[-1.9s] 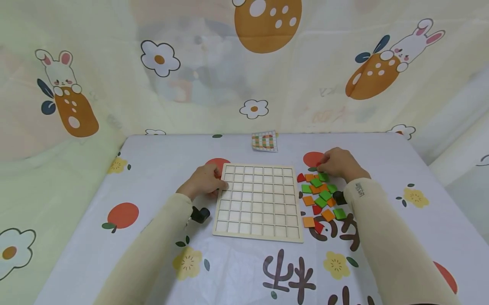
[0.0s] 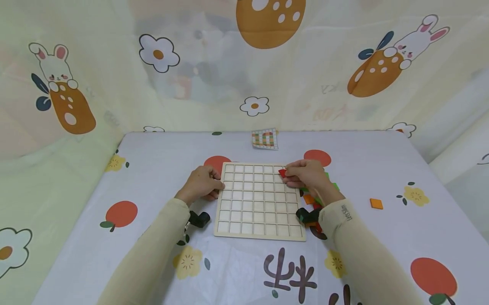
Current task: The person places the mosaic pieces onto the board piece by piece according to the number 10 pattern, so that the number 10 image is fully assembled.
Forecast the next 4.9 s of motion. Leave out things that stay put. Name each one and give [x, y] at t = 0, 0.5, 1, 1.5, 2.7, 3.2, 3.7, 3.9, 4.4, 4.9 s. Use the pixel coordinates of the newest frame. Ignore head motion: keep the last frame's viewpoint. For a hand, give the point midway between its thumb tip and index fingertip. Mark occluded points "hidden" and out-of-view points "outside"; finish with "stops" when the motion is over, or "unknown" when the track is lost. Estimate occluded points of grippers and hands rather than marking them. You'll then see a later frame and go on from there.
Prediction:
orange square mosaic piece: [310, 175] [310, 175] [310, 175] [310, 175] [310, 175] [309, 176] [309, 178] [308, 176] [295, 173] [285, 172]
right hand: [292, 169] [289, 172] [288, 175] [287, 176] [316, 167] [314, 177] [314, 175] [314, 171] [302, 167] [292, 167]

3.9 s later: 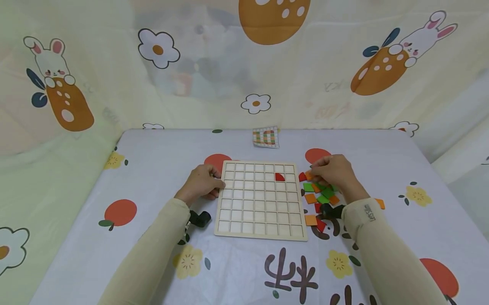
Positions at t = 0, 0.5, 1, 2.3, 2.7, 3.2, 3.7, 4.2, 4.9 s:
orange square mosaic piece: [309, 175] [296, 172] [286, 171] [271, 174] stops
right hand: [316, 170] [304, 166] [294, 166] [280, 170] [279, 170] [278, 171] [283, 167] [311, 169] [305, 177]

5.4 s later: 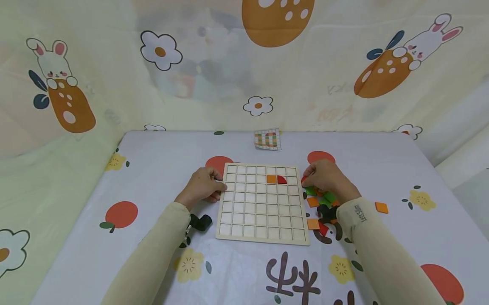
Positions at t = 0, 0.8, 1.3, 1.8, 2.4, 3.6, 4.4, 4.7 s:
red quarter-circle mosaic piece: [304, 180] [293, 173] [277, 175] [268, 176] [263, 176] stops
right hand: [308, 180] [299, 168] [286, 169] [277, 171] [272, 172] [270, 175] [289, 166] [321, 168]

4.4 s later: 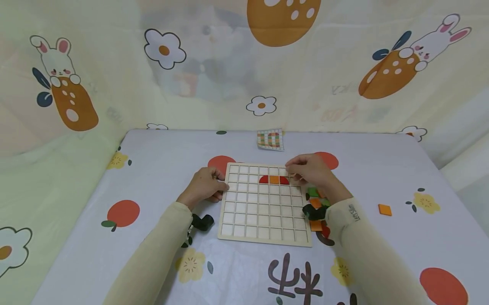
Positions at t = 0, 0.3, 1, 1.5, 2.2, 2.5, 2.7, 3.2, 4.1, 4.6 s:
green square mosaic piece: [327, 180] [327, 180] [326, 180] [326, 180] hidden hidden hidden [324, 176] [292, 184] [287, 188]
right hand: [292, 167] [324, 169] [332, 178] [332, 178] [332, 180] [332, 181] [333, 182] [330, 171] [301, 179] [296, 182]

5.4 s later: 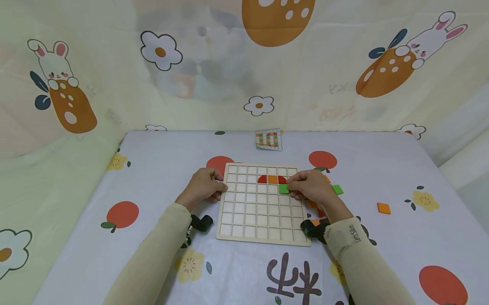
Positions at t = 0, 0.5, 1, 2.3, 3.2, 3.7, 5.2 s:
green square mosaic piece: [338, 189] [338, 189] hidden [337, 185] [306, 181] [288, 180] [263, 186]
right hand: [293, 183] [293, 183] [322, 174] [342, 178] [314, 176] [297, 175] [273, 181]

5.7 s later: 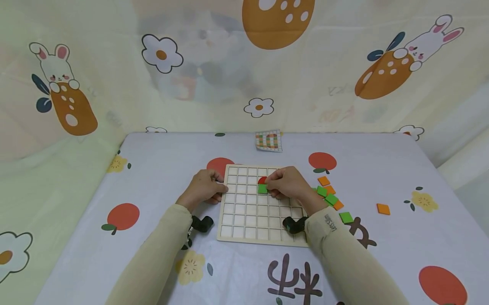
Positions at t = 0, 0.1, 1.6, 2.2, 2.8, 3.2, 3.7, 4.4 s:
orange square mosaic piece: [324, 180] [324, 180] [323, 181] [323, 181] [309, 184] [298, 191] [289, 196] [285, 200]
right hand: [273, 184] [273, 184] [327, 180] [330, 175] [316, 179] [306, 184] [297, 190] [295, 193]

